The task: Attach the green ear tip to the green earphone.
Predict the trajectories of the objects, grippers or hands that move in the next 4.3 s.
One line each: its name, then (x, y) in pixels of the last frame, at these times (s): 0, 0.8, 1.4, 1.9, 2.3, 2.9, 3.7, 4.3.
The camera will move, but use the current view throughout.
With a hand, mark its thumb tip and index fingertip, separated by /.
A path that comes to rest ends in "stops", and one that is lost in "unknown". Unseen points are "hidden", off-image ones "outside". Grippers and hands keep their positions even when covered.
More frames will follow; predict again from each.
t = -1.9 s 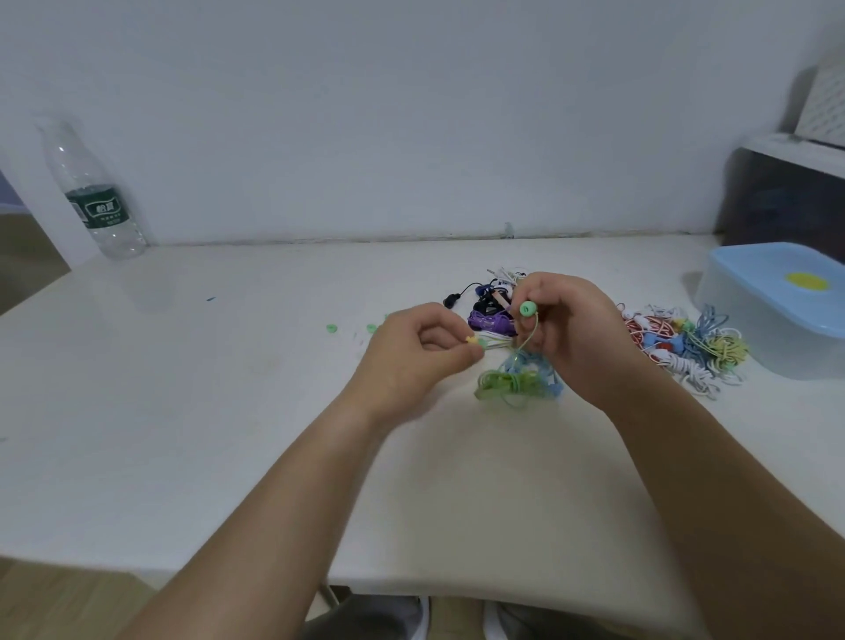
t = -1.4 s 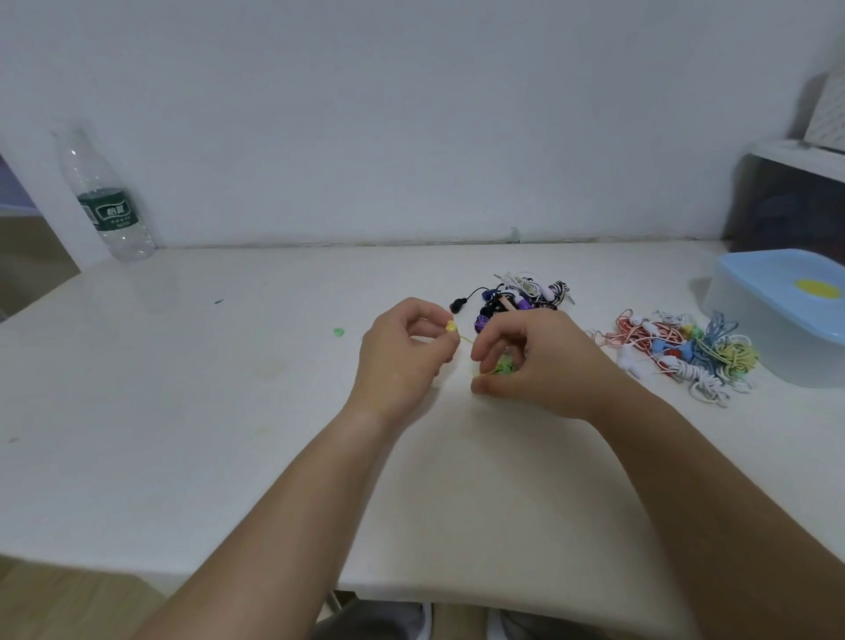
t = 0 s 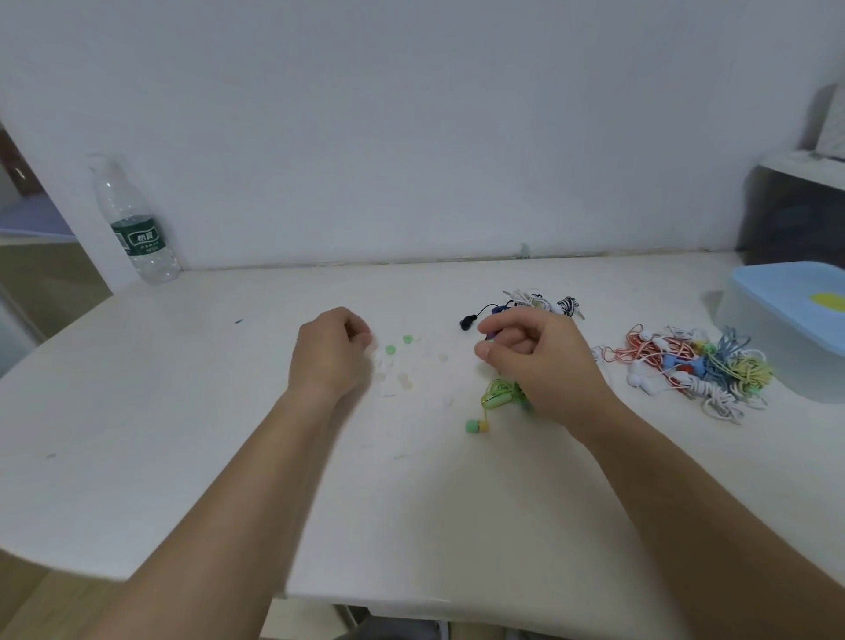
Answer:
left hand: (360, 338)/(367, 340) (469, 339)/(480, 325) (474, 342)/(479, 328) (473, 339)/(480, 326) (473, 342)/(478, 328) (472, 345)/(475, 329) stops
right hand: (480, 344)/(480, 333) (497, 331)/(485, 323) (503, 328)/(493, 321) (500, 330)/(491, 321) (496, 332)/(487, 323) (495, 334)/(484, 327) stops

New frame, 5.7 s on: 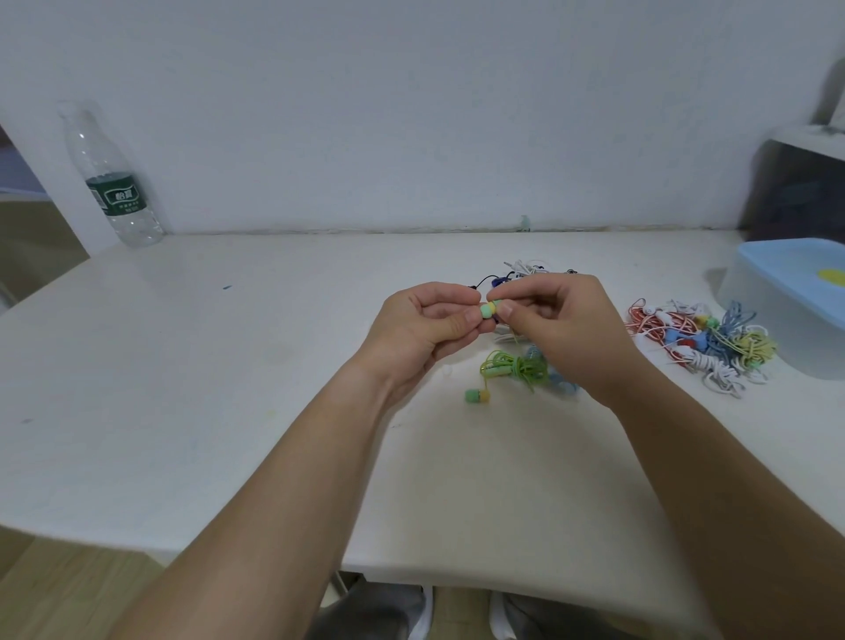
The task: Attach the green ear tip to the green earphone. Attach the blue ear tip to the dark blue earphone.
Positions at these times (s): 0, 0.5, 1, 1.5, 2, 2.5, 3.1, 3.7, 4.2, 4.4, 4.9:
green earphone: (511, 367) (511, 367) (510, 374) (519, 381) (553, 366) (526, 361) stops
green ear tip: (486, 310) (487, 305) (503, 323) hidden hidden hidden hidden hidden hidden hidden hidden
dark blue earphone: (722, 331) (722, 331) (722, 331) (722, 331) (722, 331) (722, 331) (677, 288) (648, 283) (652, 315) (651, 324) (579, 277)
yellow earphone with green buds: (753, 346) (753, 346) (753, 346) (753, 346) (753, 346) (753, 347) (701, 288) (695, 312) (730, 290) (763, 271) (719, 325)
left hand: (478, 319)/(479, 302) (479, 309)/(482, 298) (490, 347)/(487, 330) (515, 389)/(499, 361) (517, 357)/(537, 343) (632, 333)/(657, 337) (697, 311)/(673, 288) (665, 305)/(664, 301) (632, 309)/(641, 320) (625, 311)/(634, 321) (547, 259)/(562, 280)
right hand: (499, 306)/(489, 296) (502, 305)/(492, 296) (513, 322)/(510, 320) (556, 329)/(559, 342) (782, 268)/(758, 266) (750, 306)/(717, 300) (713, 268)/(713, 253) (660, 334)/(664, 296) (711, 265)/(710, 281) (756, 237)/(745, 272) (682, 277)/(702, 312)

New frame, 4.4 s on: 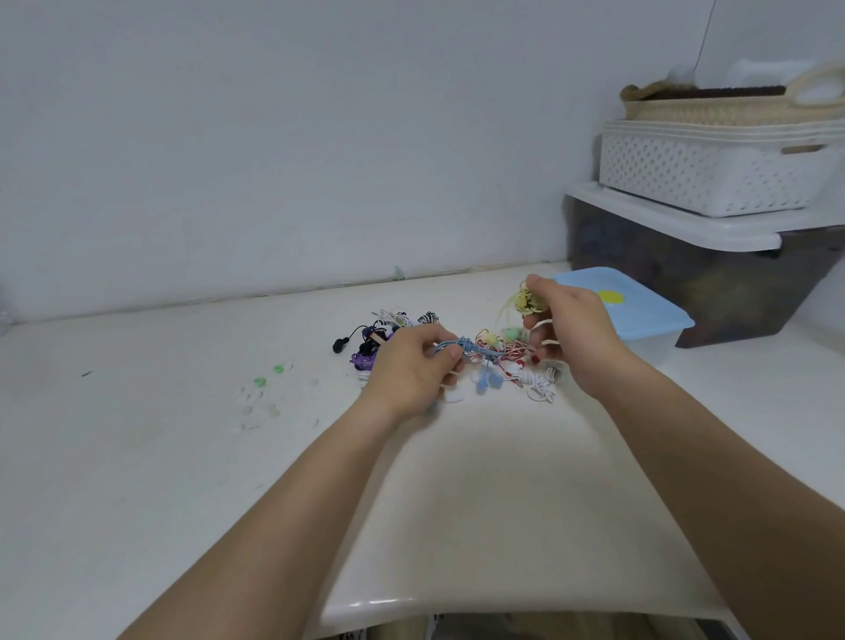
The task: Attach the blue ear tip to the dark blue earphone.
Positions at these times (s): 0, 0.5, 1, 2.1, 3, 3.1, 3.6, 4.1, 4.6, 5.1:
dark blue earphone: (474, 354) (400, 326) (353, 356) (352, 423) (340, 399) stops
yellow earphone with green buds: (527, 305) (500, 351) (441, 407) stops
left hand: (450, 346)/(459, 353) (370, 314)/(386, 330) (318, 335)/(338, 349) (244, 395)/(259, 392) (316, 368)/(317, 369) (318, 369)/(315, 362) (325, 366)/(325, 354) stops
right hand: (528, 278)/(527, 304) (484, 315)/(502, 340) (381, 343)/(377, 371) (355, 379)/(341, 382) (347, 355)/(337, 347) (353, 360)/(343, 350) (342, 360)/(329, 352) (346, 357)/(336, 350) stops

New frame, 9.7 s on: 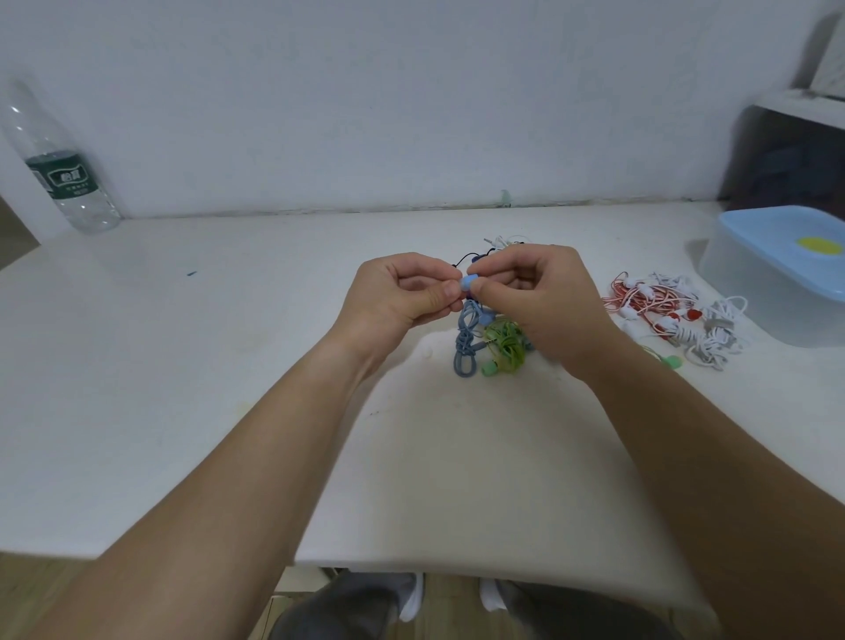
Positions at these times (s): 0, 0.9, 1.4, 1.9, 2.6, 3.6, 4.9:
dark blue earphone: (467, 337) (469, 337) (469, 338) (470, 339) (468, 334) (489, 292) (470, 340)
translucent blue ear tip: (465, 284) (462, 279) (463, 284) (461, 281) (465, 274) (500, 243) hidden
left hand: (458, 291)/(459, 281) (451, 285)/(462, 276) (454, 291)/(459, 279) (452, 289)/(457, 275) (447, 257)/(452, 266) (490, 314)/(483, 282) (447, 271)/(450, 265)
right hand: (475, 285)/(472, 276) (479, 281)/(471, 275) (475, 284)/(470, 275) (477, 280)/(468, 274) (478, 274)/(475, 270) (506, 245)/(495, 242) (463, 274)/(462, 268)

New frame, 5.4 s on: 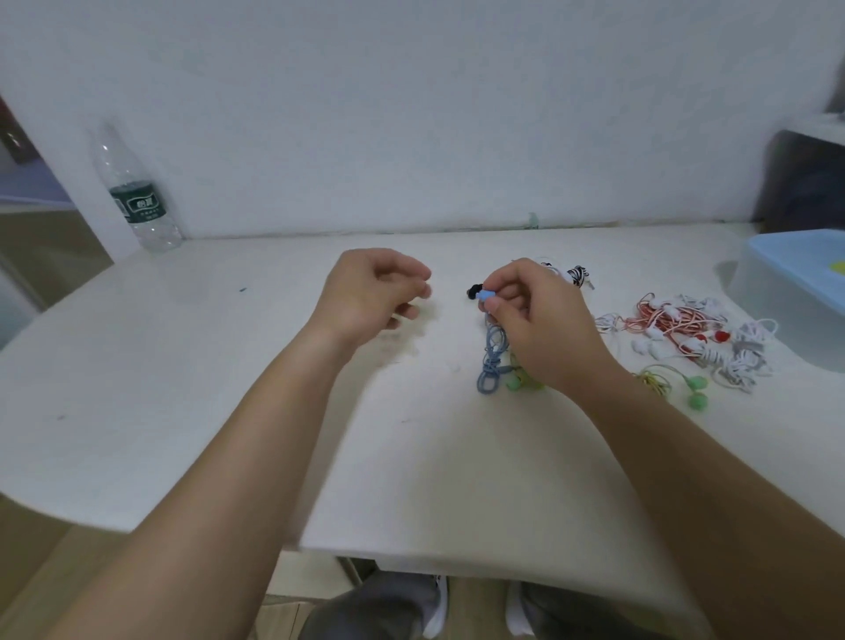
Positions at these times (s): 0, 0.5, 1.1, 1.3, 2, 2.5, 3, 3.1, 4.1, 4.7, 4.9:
translucent blue ear tip: hidden (410, 348) (420, 344) (441, 305) (471, 299) (474, 301) (476, 308) (477, 310) (480, 307) stops
left hand: (417, 282)/(426, 276) (383, 366)/(387, 356) (405, 340)/(421, 341) (437, 308)/(442, 300) (467, 306)/(471, 296) (464, 306)/(472, 298) (470, 313)/(474, 305) (472, 315)/(475, 307) (475, 313)/(481, 301) stops

